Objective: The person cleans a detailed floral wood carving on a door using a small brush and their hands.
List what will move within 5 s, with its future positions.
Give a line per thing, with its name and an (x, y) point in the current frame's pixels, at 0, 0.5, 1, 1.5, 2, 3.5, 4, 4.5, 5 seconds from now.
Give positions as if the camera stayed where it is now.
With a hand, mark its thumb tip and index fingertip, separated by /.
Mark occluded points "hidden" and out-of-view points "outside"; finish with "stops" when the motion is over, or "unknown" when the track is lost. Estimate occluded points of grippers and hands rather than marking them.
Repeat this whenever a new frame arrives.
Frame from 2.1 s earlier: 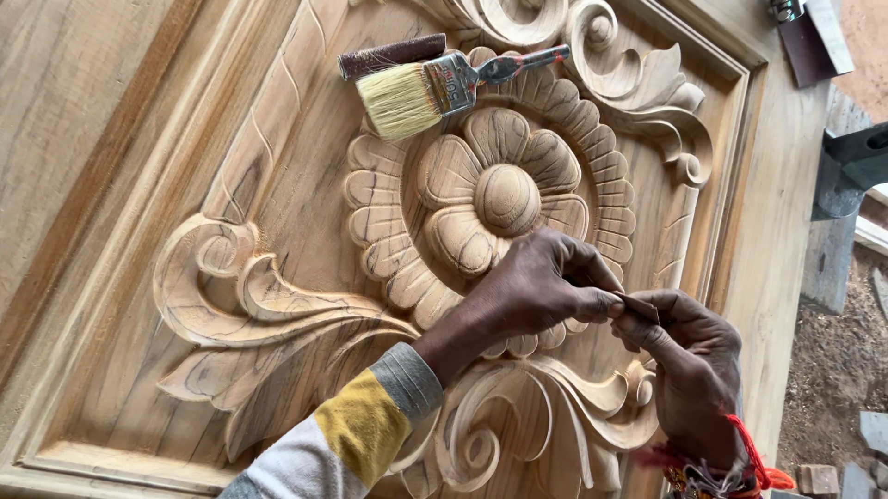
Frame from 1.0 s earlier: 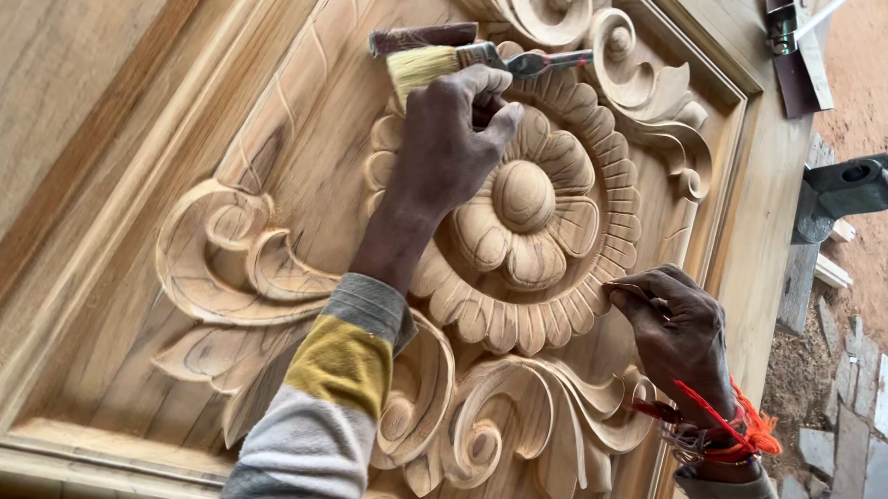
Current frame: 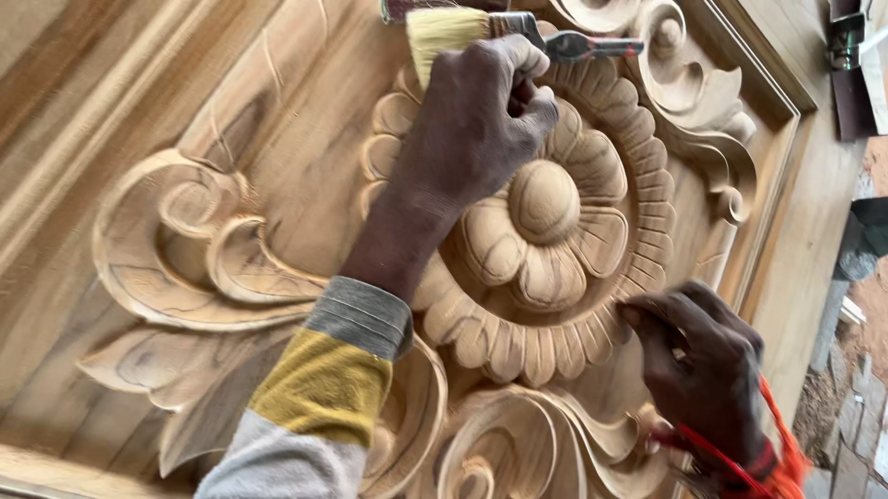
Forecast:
small folded piece of sandpaper: (624, 306) (622, 302) (639, 291) (627, 275) (629, 312) (610, 284) (613, 303) (637, 286) (621, 273)
left hand: (549, 86)/(545, 71) (543, 87)/(550, 61) (559, 83)/(561, 53) (559, 87)/(562, 62) (557, 80)/(558, 66) (557, 91)/(554, 72) (556, 92)/(554, 60) (559, 91)/(559, 50) (552, 94)/(552, 71)
right hand: (635, 306)/(628, 295) (629, 303)/(626, 295) (647, 298)/(642, 286) (642, 286)/(635, 274) (635, 320)/(640, 309) (617, 300)/(623, 292) (615, 304)/(618, 294) (643, 298)/(644, 285) (636, 282)/(631, 271)

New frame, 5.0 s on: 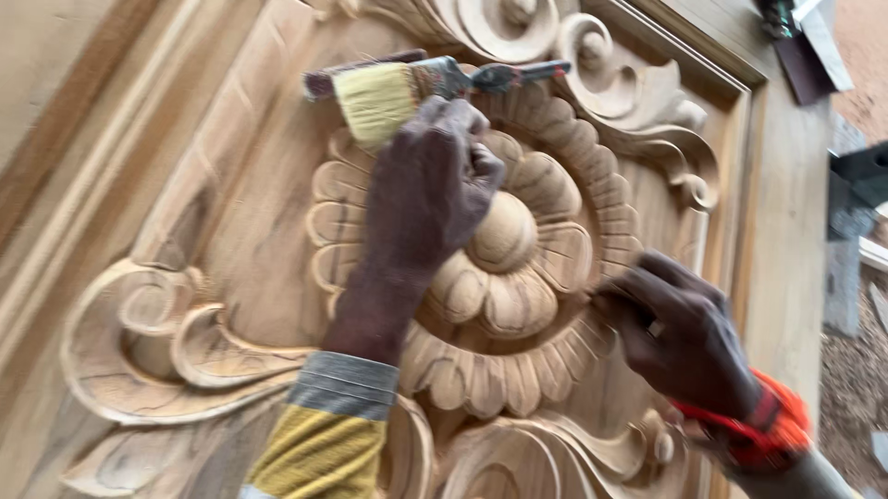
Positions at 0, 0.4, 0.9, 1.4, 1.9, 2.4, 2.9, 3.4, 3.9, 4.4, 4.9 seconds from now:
small folded piece of sandpaper: (594, 295) (608, 297) (604, 293) (621, 310) (594, 281) (614, 289) (613, 287) (594, 278) (619, 289) (629, 290) (614, 284)
left hand: (483, 144)/(477, 125) (484, 143)/(479, 118) (480, 145)/(481, 129) (478, 138)/(477, 120) (476, 140)/(473, 125) (485, 137)/(474, 109) (471, 136)/(473, 119) (475, 140)/(477, 118) (479, 133)/(483, 107) (475, 132)/(482, 108) (466, 137)/(474, 115)
right hand: (611, 302)/(603, 292) (620, 304)/(618, 298) (619, 307)/(618, 301) (623, 309)/(622, 305) (604, 288)/(605, 283) (617, 295)/(617, 286) (619, 294)/(615, 286) (608, 294)/(614, 288) (628, 298)/(624, 288) (638, 295)/(634, 284) (634, 296)/(631, 289)

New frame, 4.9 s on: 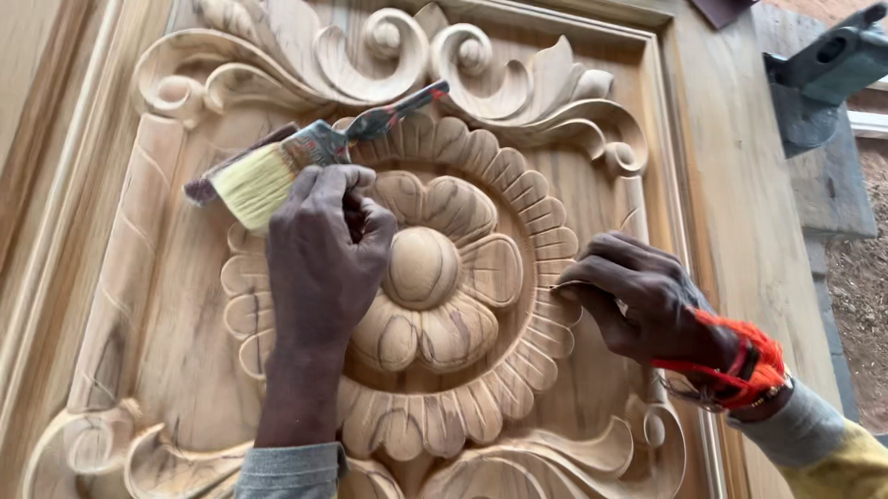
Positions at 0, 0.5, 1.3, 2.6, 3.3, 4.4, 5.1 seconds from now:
small folded piece of sandpaper: (559, 287) (563, 277) (563, 274) (561, 259) (532, 265) (566, 266) (551, 262)
right hand: (583, 293)/(575, 288) (580, 282)/(572, 276) (563, 277)/(561, 275) (566, 263)/(566, 255) (548, 272)/(542, 262) (569, 268)/(566, 266) (573, 264)/(567, 260)

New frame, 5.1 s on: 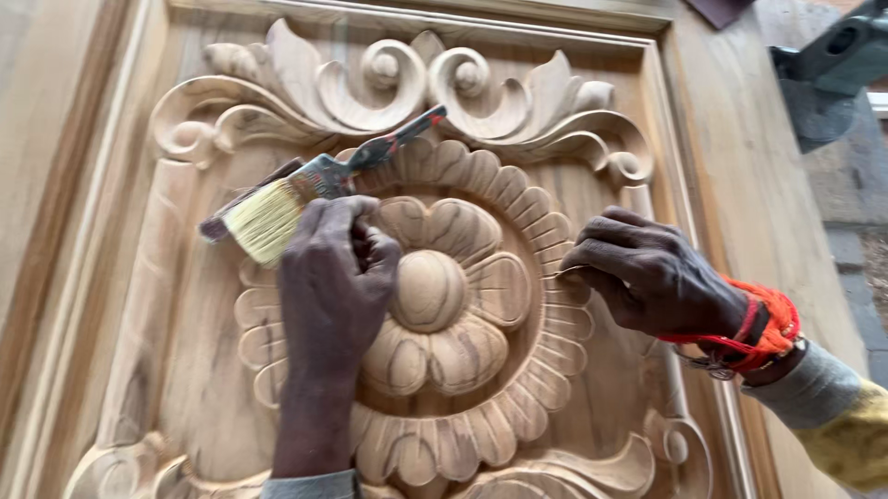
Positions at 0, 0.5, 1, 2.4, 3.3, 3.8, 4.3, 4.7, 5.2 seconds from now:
small folded piece of sandpaper: (565, 273) (567, 251) (557, 249) (548, 250) (568, 264) (570, 262) (557, 267) (541, 268) (567, 264)
left hand: (373, 233)/(372, 209) (371, 237)/(371, 210) (372, 232)/(371, 211) (372, 238)/(371, 212) (373, 235)/(370, 212) (376, 229)/(352, 205) (380, 239)/(368, 212) (379, 235)/(375, 214) (381, 234)/(378, 210)
right hand: (587, 274)/(580, 270) (578, 248)/(573, 242) (578, 248)/(561, 252) (575, 259)/(558, 255) (584, 262)/(574, 260) (591, 259)/(577, 258) (567, 269)/(557, 264) (560, 271)/(555, 263) (569, 266)/(565, 263)

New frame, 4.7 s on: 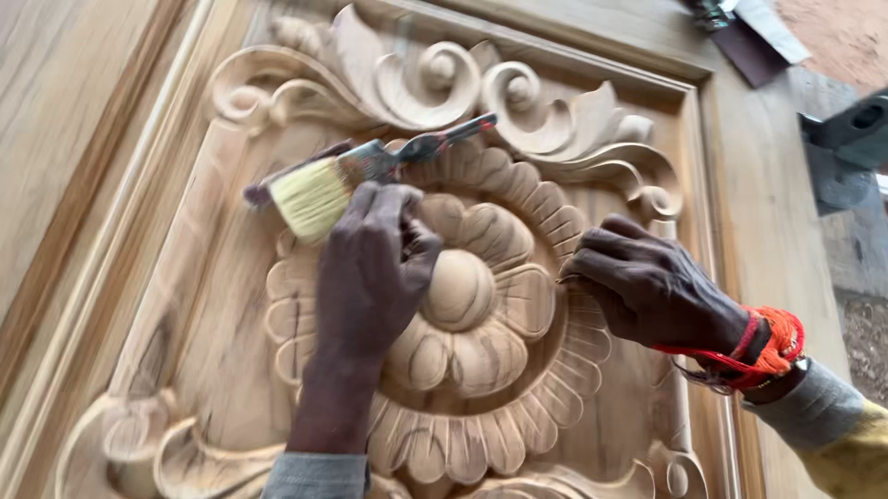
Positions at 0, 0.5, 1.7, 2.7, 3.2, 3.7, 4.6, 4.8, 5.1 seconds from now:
small folded piece of sandpaper: (565, 280) (591, 279) (590, 277) (596, 281) (718, 352) (708, 361) (820, 398) (801, 353) (792, 302)
left hand: (411, 226)/(410, 204) (414, 224)/(415, 200) (414, 225)/(413, 201) (418, 225)/(420, 202) (409, 226)/(410, 198) (571, 302)/(510, 213) (748, 357)/(697, 280) (743, 368)/(694, 293) (757, 365)/(702, 296)
right hand: (584, 285)/(579, 276) (593, 281)/(589, 278) (603, 279)/(591, 276) (597, 284)/(594, 282) (723, 361)/(713, 354) (724, 371)/(714, 365) (842, 401)/(808, 395) (816, 364)/(788, 360) (814, 305)/(790, 300)

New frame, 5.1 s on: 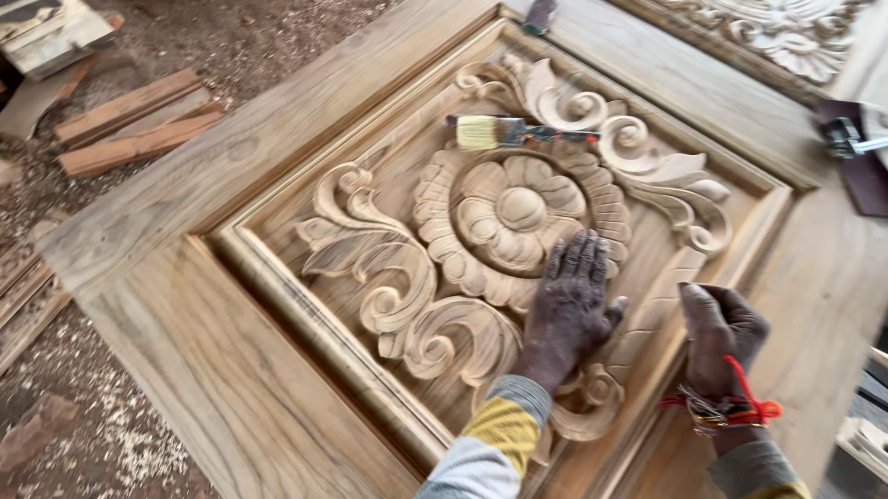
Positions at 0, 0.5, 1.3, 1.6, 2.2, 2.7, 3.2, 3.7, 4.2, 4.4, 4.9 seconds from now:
small folded piece of sandpaper: (683, 286) (689, 260) (668, 259) (630, 231) (565, 206) (573, 206) (556, 214) (569, 215) (560, 208) (551, 213) (562, 215)
left hand: (626, 300)/(600, 240) (632, 291)/(599, 235) (618, 266)/(596, 234) (555, 232)/(547, 225) (403, 207)/(388, 201) (404, 209)/(393, 200) (412, 217)/(400, 208) (438, 225)/(395, 201) (433, 227)/(399, 202) (435, 233)/(397, 207) (426, 231)/(393, 204)
right hand: (693, 289)/(686, 287) (698, 262)/(689, 261) (680, 258)/(673, 260) (637, 228)/(635, 228) (567, 203)/(565, 202) (568, 207)/(572, 204) (568, 211)/(573, 210) (566, 214)/(566, 212) (564, 210)/(565, 209) stops

